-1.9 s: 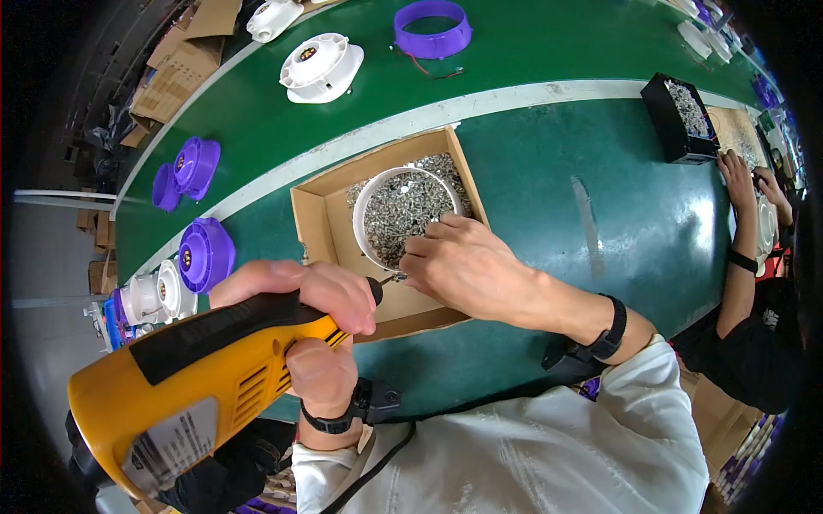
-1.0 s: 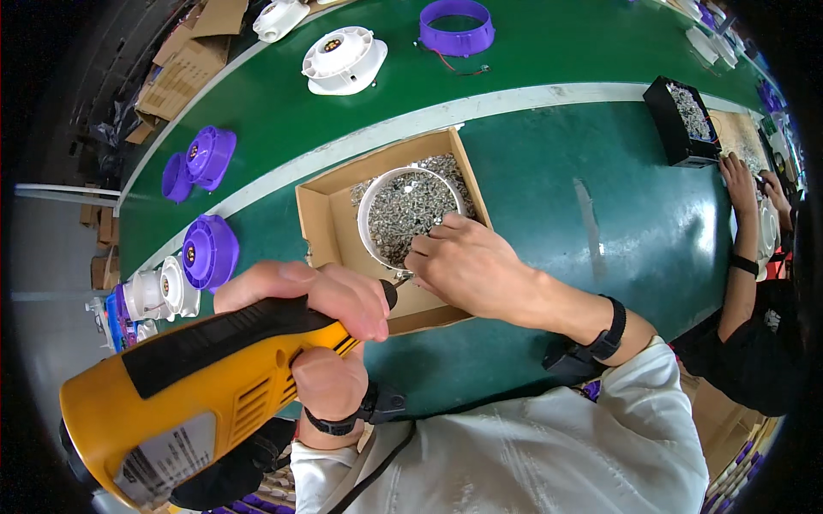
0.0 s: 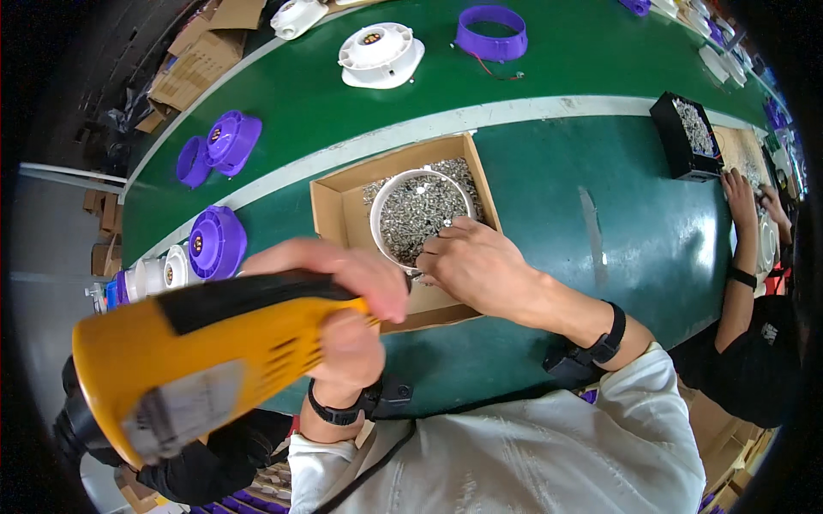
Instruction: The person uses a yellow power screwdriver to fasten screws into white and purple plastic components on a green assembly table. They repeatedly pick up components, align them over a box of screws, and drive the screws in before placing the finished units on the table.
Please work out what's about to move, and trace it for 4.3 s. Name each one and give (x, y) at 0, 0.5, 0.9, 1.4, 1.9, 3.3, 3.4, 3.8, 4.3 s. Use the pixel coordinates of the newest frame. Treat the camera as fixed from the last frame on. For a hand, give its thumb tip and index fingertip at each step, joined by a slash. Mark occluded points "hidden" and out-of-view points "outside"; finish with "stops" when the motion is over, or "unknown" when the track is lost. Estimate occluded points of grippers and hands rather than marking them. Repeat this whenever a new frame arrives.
yellow power screwdriver: (219, 357) (241, 340) (266, 308) (278, 308) (284, 304) (280, 308) (280, 309) (287, 306) (268, 308)
white plastic ring: (422, 221) (425, 218) (430, 218) (435, 217) (438, 217) (414, 98) (406, 99) (420, 118) (399, 103)
left hand: (314, 346)/(311, 226) (315, 318)/(299, 264) (335, 287)/(314, 256) (341, 295)/(317, 256) (348, 292)/(322, 258) (336, 294)/(320, 261) (335, 295)/(318, 262) (340, 293)/(322, 261) (325, 292)/(308, 260)
right hand: (440, 274)/(434, 269) (433, 275)/(428, 251) (435, 276)/(430, 265) (433, 280)/(425, 264) (431, 283)/(428, 269) (396, 84)/(396, 80) (389, 78)/(391, 77) (410, 87)/(401, 93) (408, 73)/(402, 67)

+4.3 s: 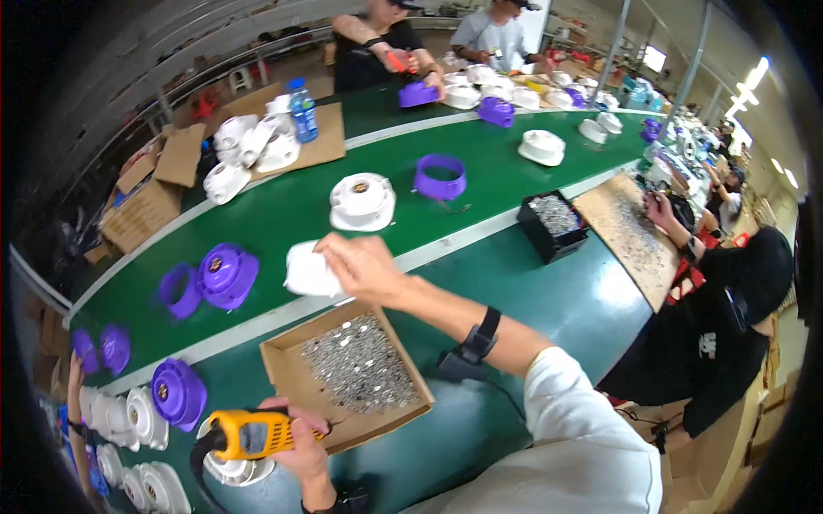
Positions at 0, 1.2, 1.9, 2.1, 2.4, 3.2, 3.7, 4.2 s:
yellow power screwdriver: (252, 433) (293, 426) (316, 439) (290, 438) (292, 435) (229, 474) (255, 457) (257, 445)
white plastic ring: (318, 269) (355, 212) stops
purple plastic ring with wire: (180, 290) (180, 290) (173, 294) (146, 281) (237, 342) (338, 372) (350, 366) (349, 364)
purple motor housing: (228, 275) (239, 267) (273, 249) stops
left hand: (295, 416)/(276, 397) (330, 415)/(305, 398) (345, 420)/(319, 406) (328, 421)/(306, 410) (327, 419)/(297, 403) (289, 458)/(260, 408) (318, 443)/(286, 392) (326, 429)/(300, 381)
right hand: (327, 255)/(323, 250) (266, 268)/(266, 265) (205, 290)/(200, 286) (209, 273)/(217, 247) (357, 329)/(358, 308) (361, 411)/(360, 401) stops

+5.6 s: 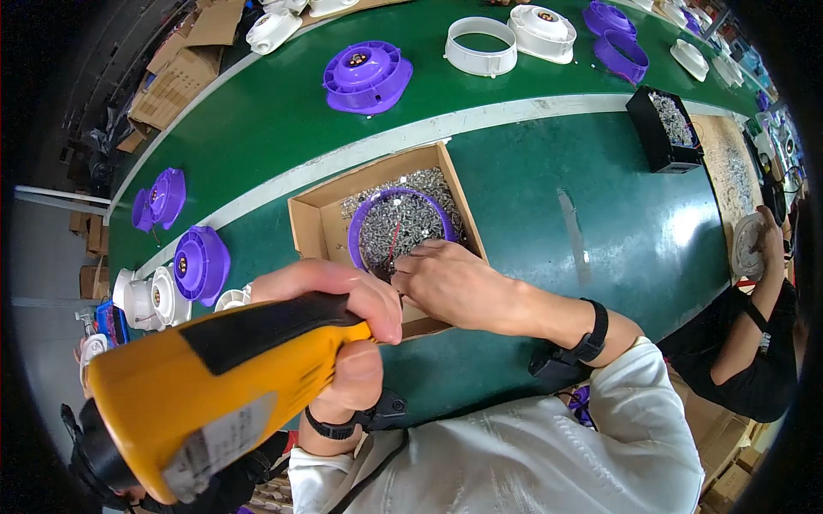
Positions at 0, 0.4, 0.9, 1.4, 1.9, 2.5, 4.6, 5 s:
yellow power screwdriver: (225, 385) (224, 397) (218, 355) (265, 316) (264, 305) (244, 314) hidden hidden
purple plastic ring with wire: (400, 236) (398, 239) (407, 234) (407, 235) (430, 258) (414, 257) (439, 39) (439, 39)
left hand: (360, 365)/(320, 256) (369, 364)/(339, 272) (288, 325)/(266, 272) (318, 311)/(293, 271) (306, 288)/(290, 263) (297, 294)/(277, 270) (305, 314)/(280, 275) (303, 314)/(275, 276)
right hand: (416, 294)/(410, 286) (415, 295)/(411, 288) (421, 294)/(419, 285) (394, 298)/(391, 282) (388, 303)/(396, 287) (381, 293)/(384, 281) (393, 235)/(391, 216) (388, 247)/(387, 239)

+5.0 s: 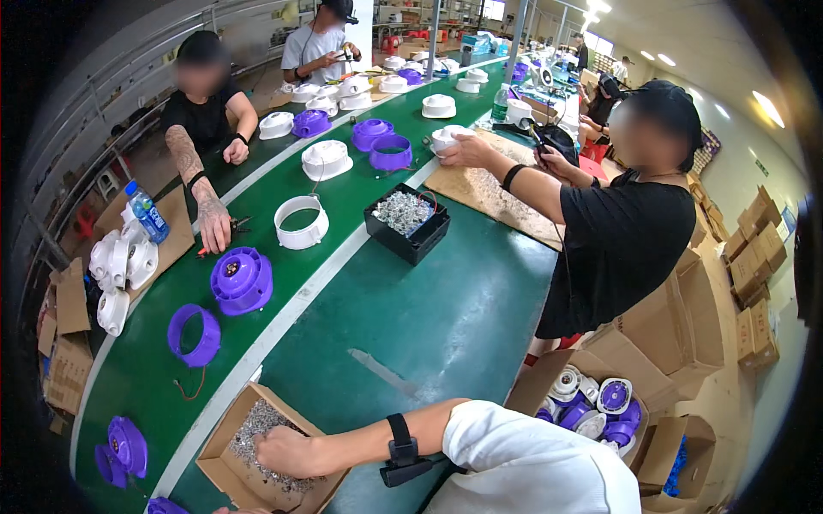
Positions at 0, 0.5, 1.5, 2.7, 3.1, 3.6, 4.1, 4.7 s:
left hand: outside/(215, 509) outside/(230, 511) outside/(219, 504) outside/(238, 507) outside/(242, 504) outside/(240, 506) outside/(239, 506) (265, 513)/(243, 504)
right hand: (279, 459)/(275, 453) (286, 465)/(286, 463) (278, 463)/(274, 460) (291, 462)/(288, 456) (286, 462)/(282, 453) (277, 462)/(272, 454) (269, 473)/(272, 460) (263, 477)/(260, 467)

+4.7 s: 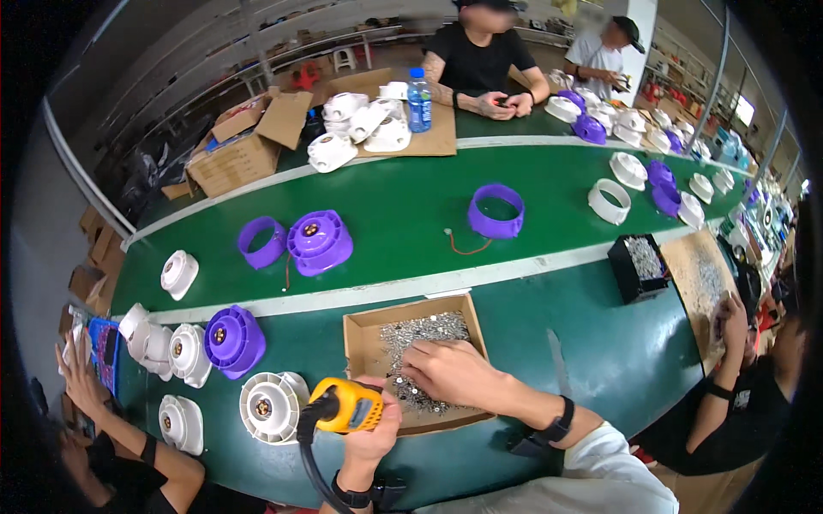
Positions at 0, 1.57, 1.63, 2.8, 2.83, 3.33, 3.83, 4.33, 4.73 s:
yellow power screwdriver: (346, 406) (419, 391) (418, 393) (422, 402) (420, 403) (421, 402) (406, 403) (323, 438) (321, 441)
purple plastic ring with wire: (261, 242) (261, 242) (261, 242) (261, 242) (261, 242) (333, 219) (350, 227) (429, 363) (437, 361)
white motor housing: (274, 407) (274, 407) (274, 407) (274, 228) (278, 229) (303, 214) stops
left hand: (398, 405)/(374, 381) (428, 407)/(397, 374) (429, 411)/(394, 373) (430, 416)/(402, 379) (429, 416)/(401, 380) (429, 415)/(403, 378) (415, 403)/(398, 385) (383, 422)/(353, 395) (397, 438)/(373, 378)
right hand: (411, 373)/(415, 363) (379, 237)/(376, 230) (343, 277)/(337, 268) (264, 246)/(264, 232) (266, 241)/(266, 227) (362, 221)/(363, 218) (385, 244)/(395, 229) (432, 398)/(427, 382) (444, 405)/(437, 391)

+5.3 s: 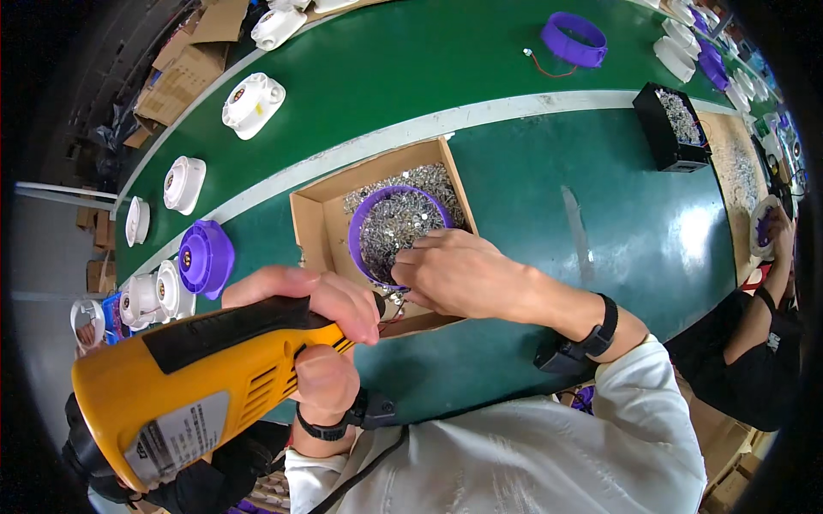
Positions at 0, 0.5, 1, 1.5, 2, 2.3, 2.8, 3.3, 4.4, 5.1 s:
yellow power screwdriver: (208, 385) (209, 379) (198, 357) (189, 393) (202, 370) (203, 349) (174, 376) (244, 336) (303, 312) (248, 334)
purple plastic ring with wire: (400, 236) (399, 235) (400, 233) (403, 235) (404, 230) (406, 229) (405, 235) (384, 234) (395, 37) (451, 18)
left hand: (305, 378)/(292, 259) (306, 377)/(296, 252) (300, 338)/(297, 239) (266, 404)/(271, 254) (355, 356)/(317, 235) (365, 335)/(337, 220) (264, 360)/(260, 225) (309, 309)/(286, 269) (349, 298)/(325, 288) (291, 310)/(276, 281)
right hand: (420, 287)/(413, 280) (421, 287)/(412, 278) (419, 286)/(415, 276) (421, 292)/(415, 276) (422, 284)/(416, 276) (423, 285)/(417, 276) (421, 293)/(423, 273) (410, 282)/(415, 272) (419, 49)/(408, 21) (381, 213)/(369, 170)

